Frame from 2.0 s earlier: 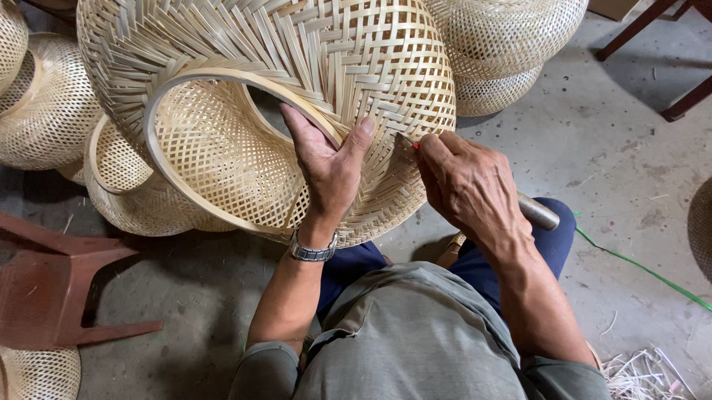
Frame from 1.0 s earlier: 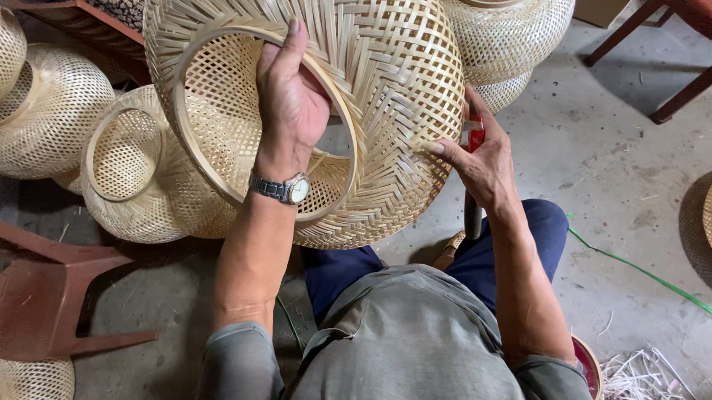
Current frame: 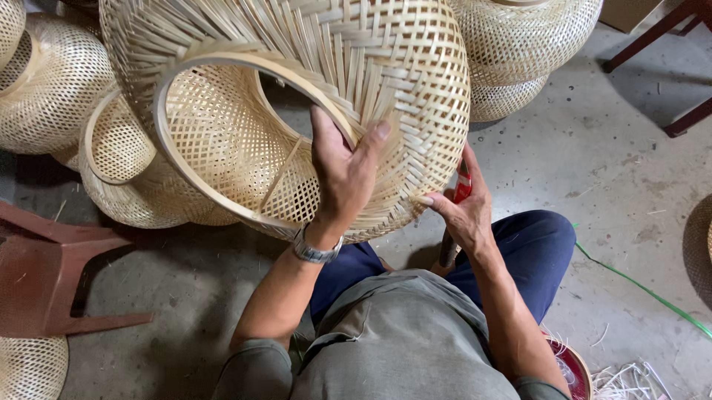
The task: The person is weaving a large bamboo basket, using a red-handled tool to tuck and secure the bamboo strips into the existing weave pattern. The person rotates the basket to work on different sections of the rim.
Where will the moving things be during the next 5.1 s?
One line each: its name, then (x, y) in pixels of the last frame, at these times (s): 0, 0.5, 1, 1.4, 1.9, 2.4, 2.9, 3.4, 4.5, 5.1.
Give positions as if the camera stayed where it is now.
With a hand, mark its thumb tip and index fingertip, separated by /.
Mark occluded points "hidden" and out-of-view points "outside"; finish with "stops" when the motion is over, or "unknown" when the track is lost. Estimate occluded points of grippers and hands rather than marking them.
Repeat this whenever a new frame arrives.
large woven bamboo basket: (285, 98) (309, 99) (312, 90) (271, 90) (275, 91) (285, 94) (274, 94) (270, 100) (260, 94) (258, 95)
knife with red collar and long handle: (456, 211) (463, 226) (466, 233) (463, 203) (469, 177) (500, 179) (530, 155) (536, 153) (453, 161) (448, 162)
left hand: (384, 120)/(341, 80) (314, 98)/(325, 93) (274, 9)/(284, 4) (282, 31)/(297, 34) (345, 90)/(319, 91) (365, 112)/(298, 62) (349, 106)/(276, 56) (351, 110)/(296, 63) (366, 99)/(307, 69) (366, 97)/(315, 72)
right hand: (425, 197)/(459, 137) (429, 211)/(469, 163) (437, 204)/(467, 161) (389, 193)/(399, 139) (418, 170)/(470, 99) (465, 158)/(470, 109) (423, 157)/(422, 87) (422, 149)/(403, 87) (405, 142)/(429, 80) (396, 144)/(415, 86)

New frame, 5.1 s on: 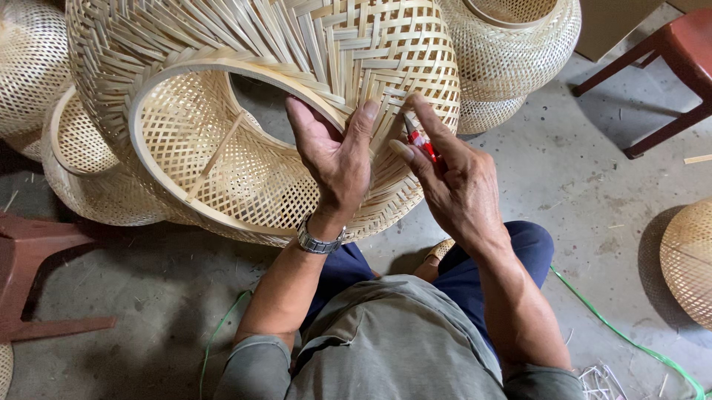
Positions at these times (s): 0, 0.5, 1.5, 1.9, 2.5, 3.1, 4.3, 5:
large woven bamboo basket: (263, 96) (258, 96) (256, 95) (256, 93) (253, 95) (259, 99) (245, 95) (246, 94)
knife with red collar and long handle: (447, 172) (451, 187) (472, 179) (443, 181) (460, 171) (457, 172) (418, 174) (421, 162)
left hand: (371, 106)/(320, 77) (374, 113)/(304, 80) (353, 107)/(269, 68) (356, 111)/(260, 74) (357, 126)/(277, 81) (337, 135)/(267, 78) (344, 121)/(321, 97) (351, 124)/(324, 97)
right hand: (398, 153)/(418, 98) (397, 146)/(403, 106) (437, 154)/(449, 114) (412, 154)/(420, 113) (425, 147)/(428, 107) (410, 146)/(416, 105) (381, 161)/(385, 123) (381, 147)/(379, 114)

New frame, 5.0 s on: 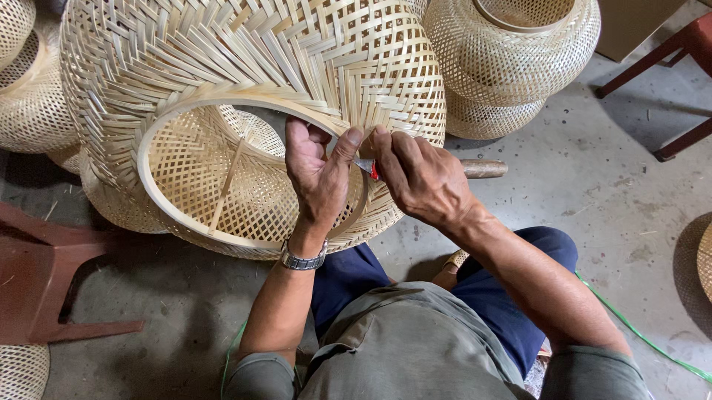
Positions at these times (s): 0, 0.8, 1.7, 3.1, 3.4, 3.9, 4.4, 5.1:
large woven bamboo basket: (254, 109) (256, 107) (255, 109) (284, 111) (289, 110) (286, 112) (290, 111) (294, 112)
knife with red collar and long handle: (428, 169) (421, 174) (456, 264) (425, 185) (424, 152) (443, 145) (453, 129) (531, 216)
short thin bamboo strip: hidden (374, 141) (407, 221) hidden hidden hidden (357, 163) (494, 167)
left hand: (356, 134)/(330, 108) (349, 134)/(320, 103) (330, 116)/(301, 83) (340, 136)/(323, 117) (319, 125)/(332, 124) (270, 127)/(328, 104) (281, 138)/(325, 109) (363, 149)/(336, 116)
right hand: (387, 155)/(384, 123) (383, 165)/(384, 143) (420, 256)/(419, 234) (376, 167)/(371, 138) (374, 147)/(366, 116) (397, 139)/(345, 130) (405, 153)/(369, 165) (504, 191)/(503, 190)

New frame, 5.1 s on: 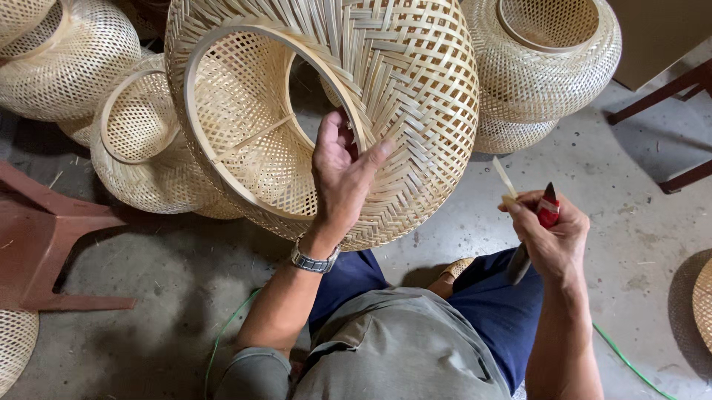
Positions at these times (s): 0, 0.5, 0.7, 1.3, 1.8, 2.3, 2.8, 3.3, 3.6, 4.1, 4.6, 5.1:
large woven bamboo basket: (323, 100) (330, 101) (329, 106) (328, 112) (323, 111) (327, 113) (329, 113) (327, 114) (331, 113) (328, 115) (322, 111) (322, 110)
knife with red collar and long handle: (536, 231) (519, 215) (508, 190) (510, 185) (499, 209) (502, 195) (505, 192) (497, 198) (499, 185) (493, 189) (482, 233) (471, 235)
short thin bamboo strip: (505, 180) (446, 187) (426, 166) (411, 168) (407, 170) (403, 171) (403, 171) (412, 169) (407, 163) (409, 164) hidden hidden
left hand: (386, 144)/(362, 109) (411, 164)/(387, 127) (411, 170)/(392, 136) (407, 180)/(393, 143) (405, 176)/(384, 139) (402, 179)/(388, 147) (402, 180)/(389, 147) (392, 166)/(384, 143) (396, 169)/(386, 146) (391, 166)/(384, 148) (395, 159)/(386, 141) (394, 158)/(387, 144)
right hand: (513, 204)/(511, 203) (456, 214)/(464, 172) (439, 203)/(437, 156) (423, 203)/(422, 163) (432, 210)/(439, 172) (430, 206)/(416, 159) (424, 205)/(415, 160) (428, 208)/(427, 161) (431, 191)/(418, 154) (428, 187)/(418, 155) (433, 220)/(438, 164) (421, 221)/(426, 173)

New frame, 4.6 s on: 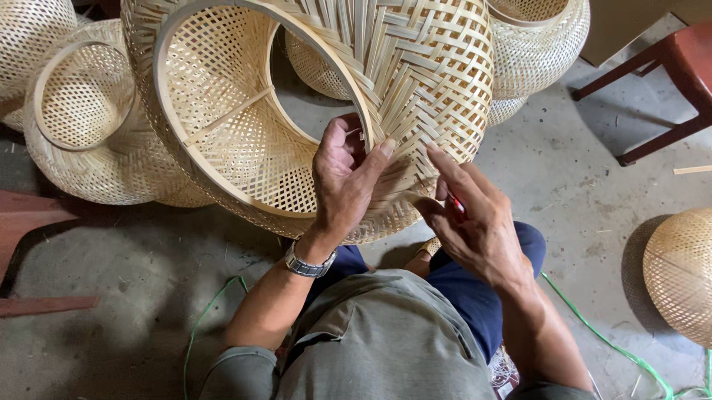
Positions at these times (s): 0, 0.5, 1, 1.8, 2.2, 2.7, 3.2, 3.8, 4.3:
knife with red collar and long handle: (476, 220) (465, 222) (480, 204) (472, 203) (474, 202) (473, 203) (478, 207) (492, 180) (495, 179)
left hand: (387, 143)/(377, 124) (386, 142)/(377, 126) (388, 139)/(378, 119) (385, 157)/(372, 102) (381, 157)/(364, 103) (381, 154)/(361, 102) (383, 154)/(372, 109) (382, 162)/(372, 114) (378, 175)/(370, 125)
right hand: (425, 207)/(432, 149) (413, 209)/(419, 158) (399, 196)/(404, 153) (405, 190)/(405, 146) (403, 191)/(405, 143) (402, 191)/(404, 145) (403, 188)/(407, 135) (407, 180)/(413, 135) (408, 181)/(413, 147)

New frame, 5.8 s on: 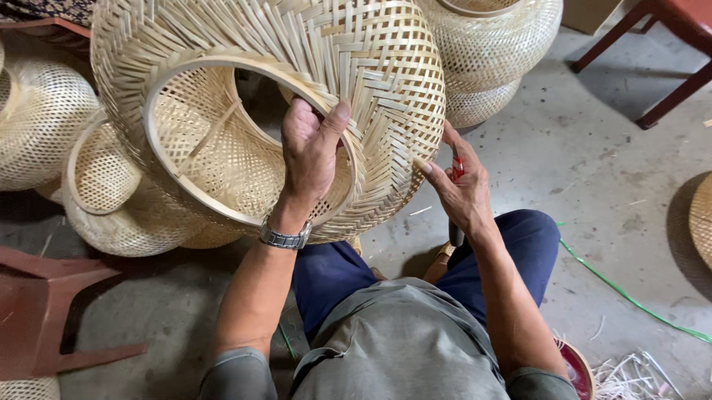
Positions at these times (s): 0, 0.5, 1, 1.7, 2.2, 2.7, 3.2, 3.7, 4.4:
large woven bamboo basket: (268, 98) (260, 99) (262, 103) (261, 102) (263, 100) (264, 98) (280, 101) (319, 106) (258, 104)
knife with red collar and long handle: (457, 191) (446, 185) (427, 193) (432, 187) (435, 186) (438, 183) (488, 147) (500, 163) (450, 189)
left hand: (342, 108)/(339, 98) (346, 103)/(330, 84) (325, 106)/(321, 85) (326, 114)/(340, 99) (337, 105)/(332, 107) (340, 113)/(336, 99) (343, 125)/(341, 119) (221, 72)/(268, 64) (264, 52)/(276, 43)
right hand: (421, 164)/(444, 121) (409, 159)/(433, 116) (380, 166)/(387, 128) (383, 163)/(384, 133) (385, 161)/(390, 133) (387, 157)/(394, 126) (448, 125)/(486, 63) (463, 156)/(483, 81) (408, 175)/(424, 119)

